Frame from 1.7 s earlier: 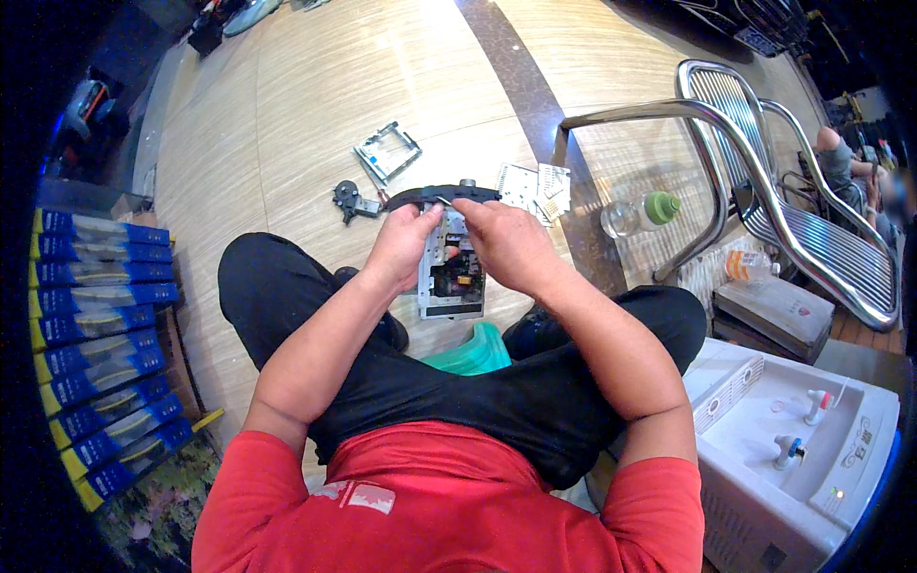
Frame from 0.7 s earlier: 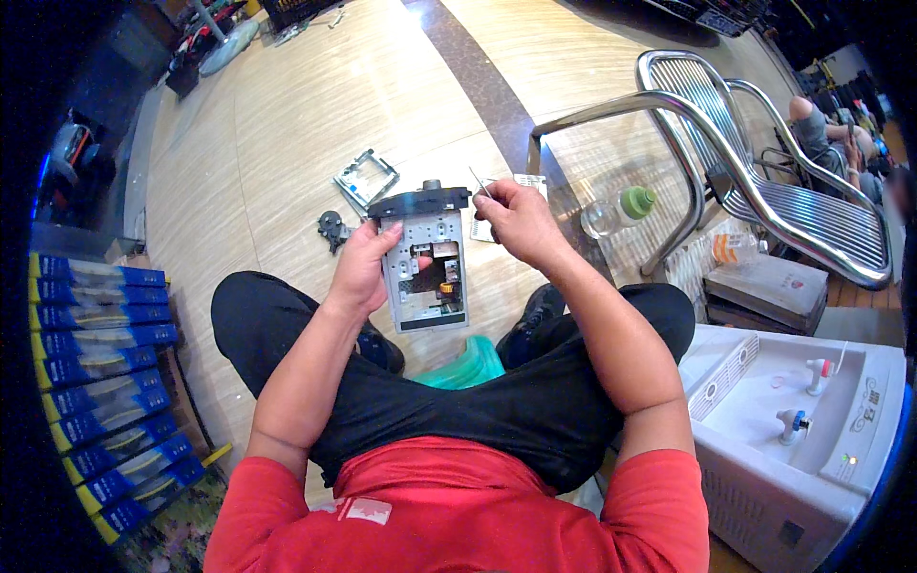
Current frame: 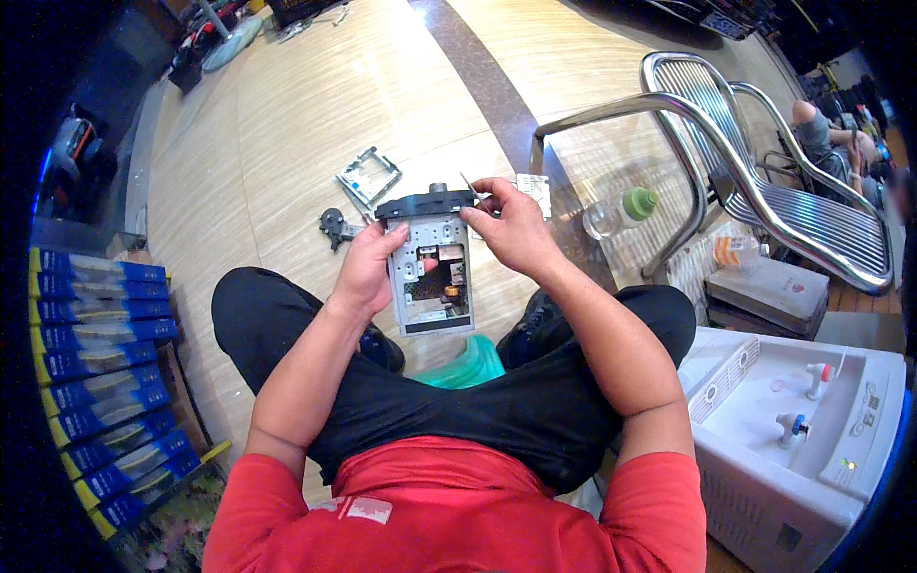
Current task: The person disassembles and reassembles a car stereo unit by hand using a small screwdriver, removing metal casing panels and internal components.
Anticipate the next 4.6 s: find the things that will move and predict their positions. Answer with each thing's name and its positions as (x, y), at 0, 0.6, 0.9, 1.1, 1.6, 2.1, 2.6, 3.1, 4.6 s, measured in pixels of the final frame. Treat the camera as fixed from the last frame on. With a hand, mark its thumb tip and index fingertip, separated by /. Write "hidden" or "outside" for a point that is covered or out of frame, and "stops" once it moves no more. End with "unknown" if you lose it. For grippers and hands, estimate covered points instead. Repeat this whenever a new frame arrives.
car stereo with black faceplate: (431, 264) (432, 266) (433, 242) (436, 214) (448, 191) (419, 225) (396, 171) (410, 182) (244, 273)
small green-handled screwdriver: (477, 195) (480, 192) (480, 198) (480, 202) (479, 212) (478, 224) (524, 206) (549, 184) (432, 234)
left hand: (404, 224)/(418, 210) (410, 227)/(423, 214) (426, 248)/(433, 227) (441, 275)/(446, 250) (410, 258)/(433, 206) (412, 229)/(412, 202) (406, 257)/(397, 233) (412, 264)/(415, 242) (290, 338)/(295, 311)
right hand: (465, 212)/(476, 190) (465, 206)/(476, 196) (485, 180)/(480, 217) (481, 186)/(471, 210) (482, 191)/(486, 182) (452, 257)/(465, 211) (515, 220)/(519, 206) (540, 197)/(544, 176) (435, 241)/(425, 230)

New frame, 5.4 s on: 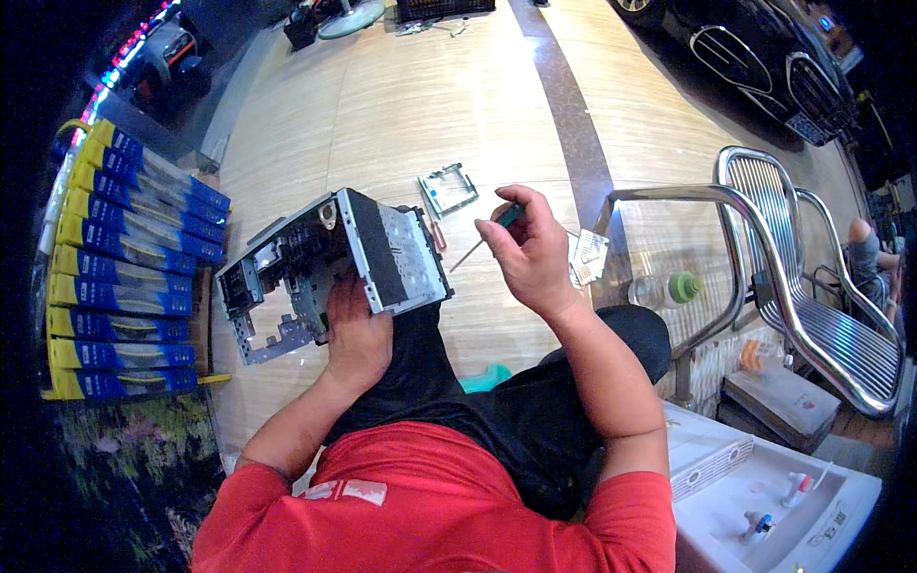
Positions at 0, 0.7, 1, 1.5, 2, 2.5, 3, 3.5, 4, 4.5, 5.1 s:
car stereo with black faceplate: (337, 269) (372, 284) (372, 295) (384, 298) (376, 306) (389, 301) (390, 302) (390, 303) (384, 299) (387, 298) (385, 282)
small green-handled screwdriver: (487, 235) (480, 213) (470, 233) (483, 215) (493, 242) (479, 242) (475, 249) (465, 255) (460, 251) (500, 231) (475, 229)
left hand: (383, 314)/(384, 284) (431, 331)/(432, 288) (427, 391)/(438, 346) (330, 273)/(359, 222) (322, 296)/(345, 258) (341, 273)/(367, 244) (345, 273)/(371, 246) (348, 275)/(374, 243) (337, 266)/(362, 239) (323, 265)/(342, 238) (308, 296)/(321, 255)
right hand: (481, 226)/(497, 193) (479, 214)/(470, 195) (470, 247)/(446, 225) (479, 228)/(469, 210) (489, 250)/(490, 230) (476, 248)/(471, 219) (465, 258)/(473, 243) (455, 266)/(462, 249) (454, 264)/(462, 249) (490, 240)/(505, 218) (498, 289)/(503, 274)

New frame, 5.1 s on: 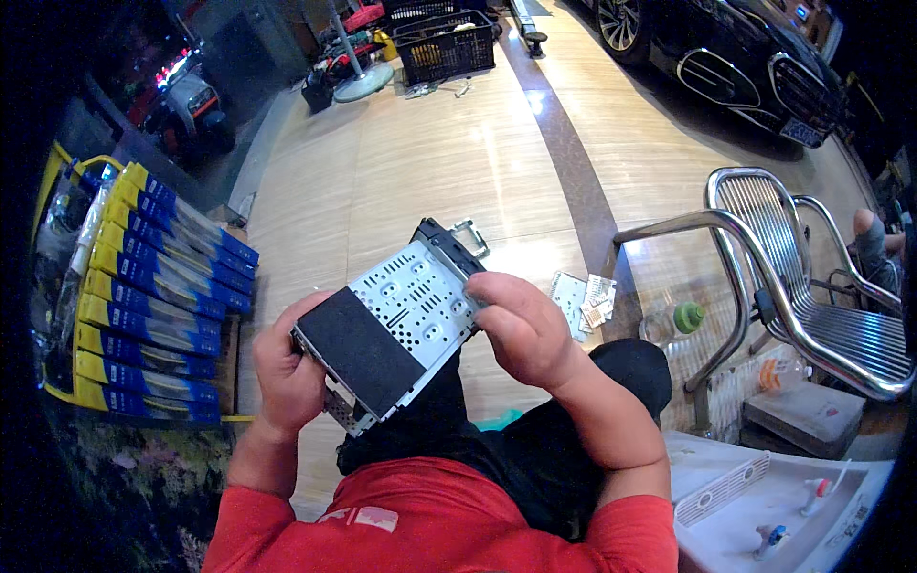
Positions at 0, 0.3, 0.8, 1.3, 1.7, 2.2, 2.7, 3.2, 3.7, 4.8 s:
car stereo with black faceplate: (390, 322) (391, 329) (398, 338) (391, 334) (384, 330) (386, 329) (390, 331) (389, 341) (365, 357) (399, 316)
small green-handled screwdriver: (458, 275) (454, 279) (446, 288) (459, 294) (474, 307) (478, 304) (477, 305) (469, 317) (440, 341) (473, 286)
left hand: (326, 332)/(336, 299) (328, 339)/(331, 298) (337, 360)/(346, 321) (334, 359)/(335, 318) (327, 352)/(323, 312) (329, 353)/(328, 315) (333, 356)/(331, 315) (338, 374)/(335, 334) (296, 384)/(317, 347) (364, 378)/(336, 330)
right hand: (482, 324)/(483, 310) (475, 352)/(471, 333) (465, 359)/(460, 344) (477, 365)/(472, 346) (488, 378)/(491, 363) (488, 384)/(488, 368) (480, 380)/(476, 362) (461, 397)/(455, 380) (454, 424)/(450, 409) (478, 307)/(481, 290)

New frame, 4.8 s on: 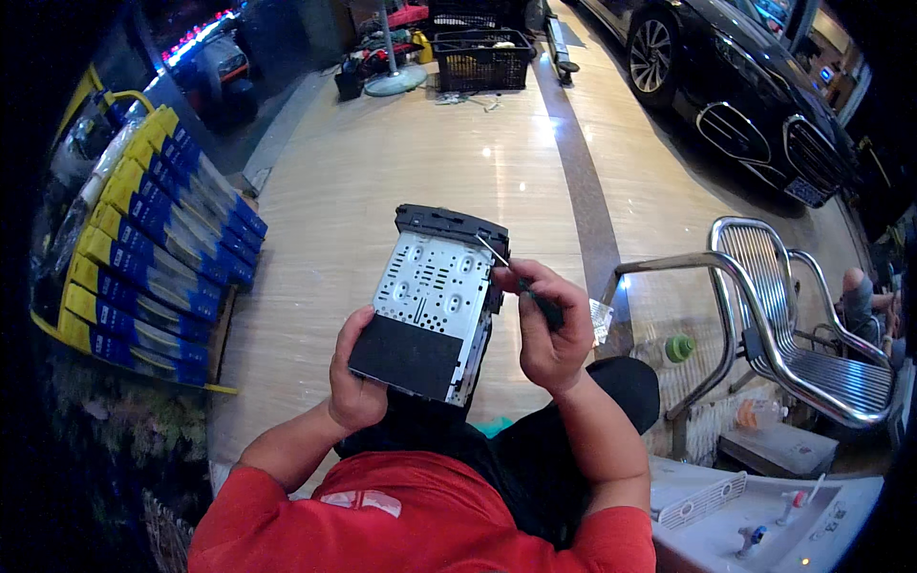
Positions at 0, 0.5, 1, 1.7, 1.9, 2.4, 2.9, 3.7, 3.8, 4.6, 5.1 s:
car stereo with black faceplate: (433, 304) (429, 276) (440, 281) (441, 275) stops
small green-handled screwdriver: (521, 281) (465, 270) (465, 253) (474, 253) (479, 253) (471, 252) (459, 249) (460, 237) (460, 236) (439, 238) (438, 237)
left hand: (388, 358)/(369, 308) (402, 334)/(381, 296) (386, 358)/(384, 286) (427, 256)/(396, 209) (422, 259)/(393, 212) (417, 258)/(392, 216) (413, 257)/(390, 217) (412, 256)/(393, 217) (413, 255)/(392, 215) (424, 260)/(400, 220) (423, 259)/(403, 220)
right hand: (521, 301)/(531, 284) (485, 320)/(479, 307) (477, 299)/(478, 282) (480, 294)/(478, 273) (484, 294)/(485, 272) (482, 299)/(479, 276) (471, 291)/(467, 269) (474, 273)/(471, 252) (475, 273)/(471, 251) (460, 278)/(454, 257) (460, 279)/(450, 254)

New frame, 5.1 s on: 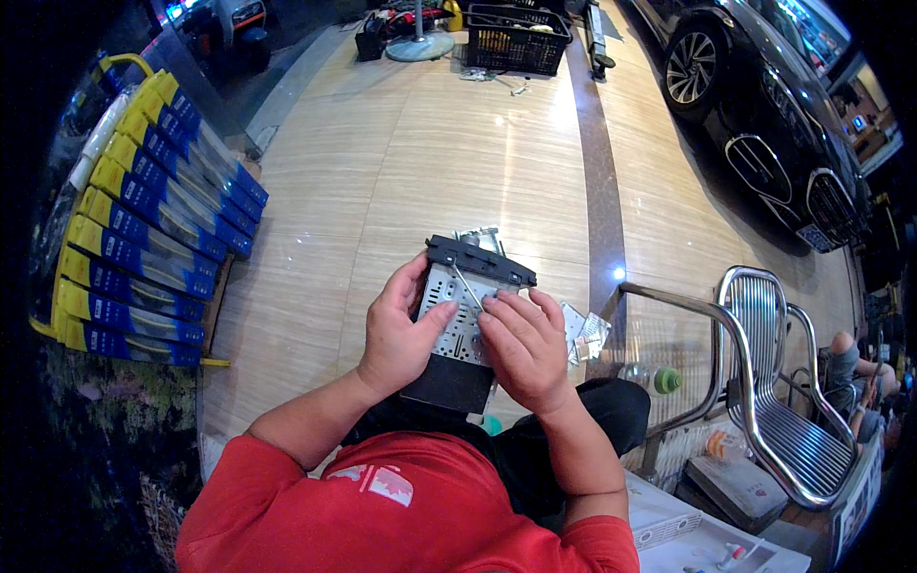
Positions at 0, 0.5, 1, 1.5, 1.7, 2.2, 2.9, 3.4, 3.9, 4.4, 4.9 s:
small green-handled screwdriver: (471, 292) (472, 290) (471, 293) (473, 291) (471, 291) (470, 289) (469, 281) (466, 273) (465, 275) (458, 277) (453, 274)
right hand: (489, 337)/(484, 315) (488, 334)/(489, 307) (486, 336)/(489, 310) (487, 333)/(494, 309) (487, 336)/(491, 309) (479, 334)/(489, 303) (475, 325)/(486, 296) (472, 318)/(477, 294) (468, 320)/(478, 294) (460, 324)/(468, 299) (457, 322)/(464, 295)

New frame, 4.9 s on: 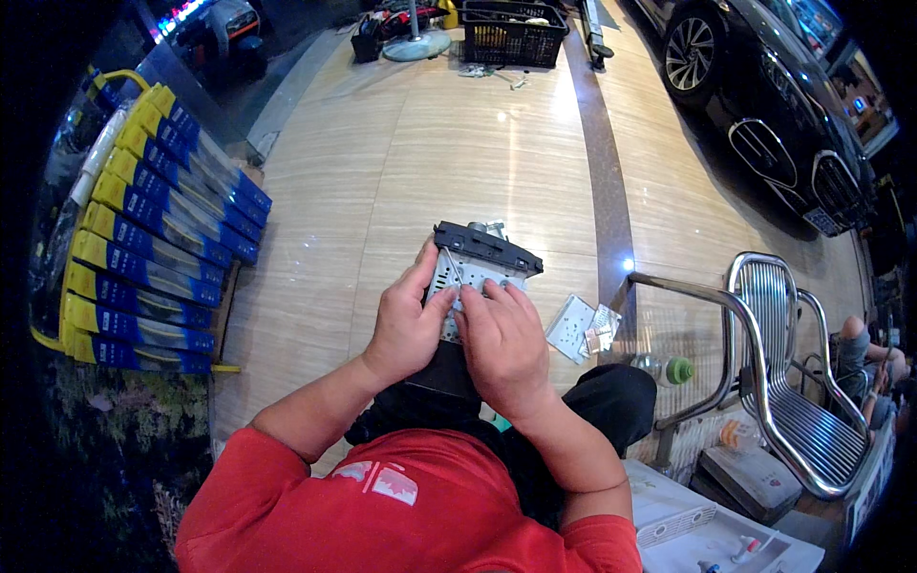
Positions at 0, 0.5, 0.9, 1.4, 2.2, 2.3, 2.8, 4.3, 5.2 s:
car stereo with black faceplate: (458, 309) (450, 299) (404, 299) (394, 295) (388, 297) (388, 297) (386, 300) (401, 301) (400, 304)
small green-handled screwdriver: (456, 269) (446, 285) (440, 293) (466, 292) (456, 314) (454, 314) (441, 287) (444, 283) (456, 278)
left hand: (448, 292)/(433, 243) (430, 284)/(423, 238) (362, 268)/(364, 227) (347, 257)/(354, 223) (338, 257)/(349, 224) (337, 257)/(349, 224) (340, 261)/(350, 228) (375, 288)/(363, 234) (375, 288)/(363, 234)
right hand: (462, 318)/(467, 291) (449, 321)/(457, 293) (446, 348)/(455, 316) (466, 344)/(473, 314) (456, 343)/(458, 336) (456, 344)/(459, 338) (451, 312)/(442, 300) (441, 299)/(430, 294) (459, 292)/(449, 277)

